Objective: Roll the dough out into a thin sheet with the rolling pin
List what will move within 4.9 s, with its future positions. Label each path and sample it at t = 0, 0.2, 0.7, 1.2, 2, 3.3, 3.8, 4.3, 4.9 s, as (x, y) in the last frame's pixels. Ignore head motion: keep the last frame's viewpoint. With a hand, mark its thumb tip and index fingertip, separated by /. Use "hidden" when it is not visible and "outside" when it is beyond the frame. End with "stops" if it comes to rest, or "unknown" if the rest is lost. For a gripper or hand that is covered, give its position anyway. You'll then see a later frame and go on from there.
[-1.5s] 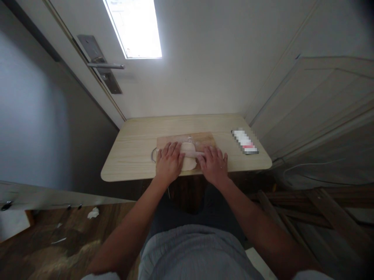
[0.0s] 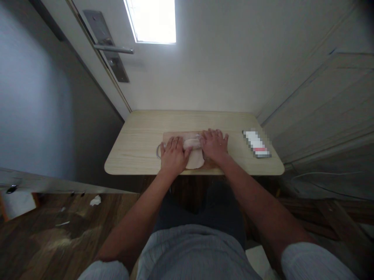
wooden rolling pin: (193, 143) (193, 143) (192, 141) (190, 138) (192, 139) (202, 153) (198, 149) (194, 143) (193, 141)
left hand: (190, 148)/(183, 138) (190, 145)/(183, 137) (187, 139)/(183, 135) (184, 134)/(181, 130) (187, 137)/(184, 134) (204, 174)/(195, 154) (202, 164)/(192, 147) (197, 151)/(187, 140) (191, 141)/(186, 136)
right hand: (201, 138)/(203, 133) (201, 135)/(203, 131) (198, 131)/(199, 126) (193, 126)/(196, 121) (197, 129)/(199, 125) (210, 152)/(214, 143) (205, 144)/(210, 136) (200, 136)/(204, 131) (199, 131)/(201, 128)

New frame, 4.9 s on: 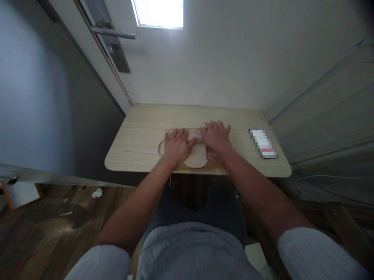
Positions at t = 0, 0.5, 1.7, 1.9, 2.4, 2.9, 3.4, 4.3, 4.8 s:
wooden rolling pin: (196, 138) (195, 135) (194, 134) (194, 134) (195, 136) (197, 140) (197, 147) (200, 149) (208, 140)
left hand: (195, 139)/(190, 132) (192, 132)/(189, 127) (189, 127)/(187, 127) (189, 128)/(187, 127) (191, 132)/(187, 128) (193, 140)/(190, 132) (194, 154)/(191, 141) (194, 154)/(191, 144) (189, 137)/(190, 133)
right hand: (204, 129)/(205, 125) (200, 124)/(202, 121) (197, 122)/(202, 119) (199, 122)/(203, 119) (202, 126)/(204, 123) (205, 133)/(207, 129) (207, 147)/(209, 140) (210, 155)/(210, 147) (223, 149)/(223, 144)

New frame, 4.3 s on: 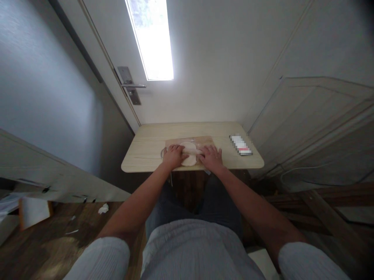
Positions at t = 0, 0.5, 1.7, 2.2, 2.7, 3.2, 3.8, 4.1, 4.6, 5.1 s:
wooden rolling pin: (192, 152) (198, 145) (211, 140) (200, 146) (194, 149) (197, 149) (197, 147) (197, 146) (197, 146) (198, 150)
flat round of dough: (189, 154) (189, 154) (192, 146) (189, 149) stops
left hand: (187, 156)/(185, 149) (183, 144)/(185, 142) (189, 141)/(190, 140) (184, 151)/(183, 143) (175, 149)/(176, 143) (189, 145)/(190, 142) (190, 138)/(191, 137) (190, 136)/(191, 136) (190, 135)/(190, 135) (192, 147)/(191, 143)
right hand: (199, 155)/(199, 150) (209, 151)/(209, 148) (216, 148)/(218, 145) (207, 152)/(208, 149) (206, 156)/(206, 152) (204, 153)/(206, 148) (205, 144)/(206, 140) (205, 141)/(207, 137) (205, 140)/(207, 135) (207, 151)/(209, 147)

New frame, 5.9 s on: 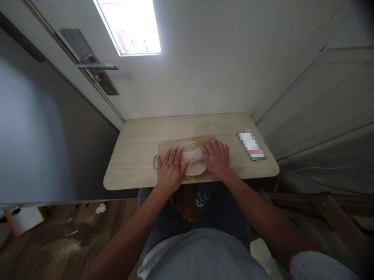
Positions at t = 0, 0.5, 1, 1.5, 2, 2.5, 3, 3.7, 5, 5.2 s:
wooden rolling pin: (193, 156) (191, 154) (189, 152) (186, 147) (191, 151) (199, 158) (199, 158) (203, 155) (200, 159) (200, 163)
left hand: (187, 163)/(183, 150) (183, 154)/(181, 145) (179, 145)/(178, 139) (177, 139)/(176, 133) (182, 148)/(180, 141) (188, 152)/(187, 146) (188, 146)/(188, 139) (196, 139)/(196, 134) (190, 156)/(188, 147) (188, 163)/(186, 152)
right hand: (203, 149)/(204, 144) (201, 144)/(202, 136) (198, 139)/(199, 132) (196, 134)/(197, 127) (200, 145)/(203, 137) (209, 161)/(210, 161) (207, 159)/(208, 154) (211, 150)/(215, 143) (210, 158)/(216, 151) (210, 161)/(216, 155)

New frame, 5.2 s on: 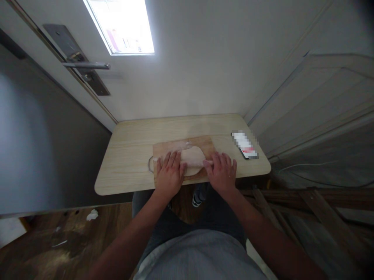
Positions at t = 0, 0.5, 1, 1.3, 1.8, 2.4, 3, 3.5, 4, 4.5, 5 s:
wooden rolling pin: (195, 163) (193, 156) (191, 152) (190, 149) (190, 148) (191, 154) (193, 158) (208, 158) (207, 156) (206, 150) (206, 152)
left hand: (184, 165)/(182, 153) (184, 158)/(181, 148) (182, 147)/(180, 141) (180, 142)/(179, 137) (179, 138)/(179, 134) (183, 152)/(182, 144) (180, 162)/(179, 156) (194, 163)/(192, 152) (194, 160)/(194, 148) (197, 143)/(194, 137) (195, 149)/(193, 140)
right hand: (206, 162)/(211, 155) (203, 151)/(207, 143) (201, 142)/(203, 136) (199, 139)/(202, 132) (197, 134)/(201, 129) (200, 149)/(204, 142) (209, 163)/(209, 157) (222, 164)/(223, 161) (210, 164)/(211, 153) (209, 147)/(210, 141) (209, 154)/(210, 145)

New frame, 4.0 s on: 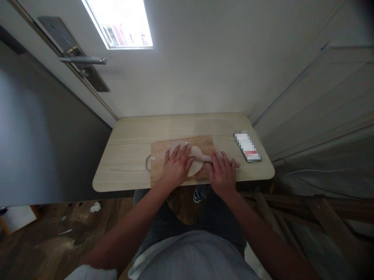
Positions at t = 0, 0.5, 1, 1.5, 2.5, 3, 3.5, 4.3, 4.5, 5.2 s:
wooden rolling pin: (206, 158) (205, 150) (205, 153) (204, 152) (204, 144) (208, 145) (207, 151) (208, 149) (208, 151) (188, 158)
flat round of dough: (192, 162) (192, 162) (192, 162) (192, 162) (192, 162) (186, 158) (185, 160) (184, 160) (184, 163) (185, 165)
left hand: (192, 161)/(192, 148) (196, 143)/(193, 137) (194, 149)/(192, 140) (194, 146)/(191, 138) (194, 130)/(192, 126) (198, 175)/(198, 167) (194, 177)/(195, 166) (179, 176)/(185, 173) (180, 183)/(184, 176) (177, 149)/(179, 142)
right hand: (208, 166)/(210, 154) (209, 148)/(210, 141) (208, 155)/(210, 145) (208, 151)/(210, 143) (203, 144)/(208, 142) (207, 149)/(210, 147) (206, 154)/(209, 152) (207, 154)/(211, 151) (207, 154)/(211, 152) (192, 163)/(195, 158)

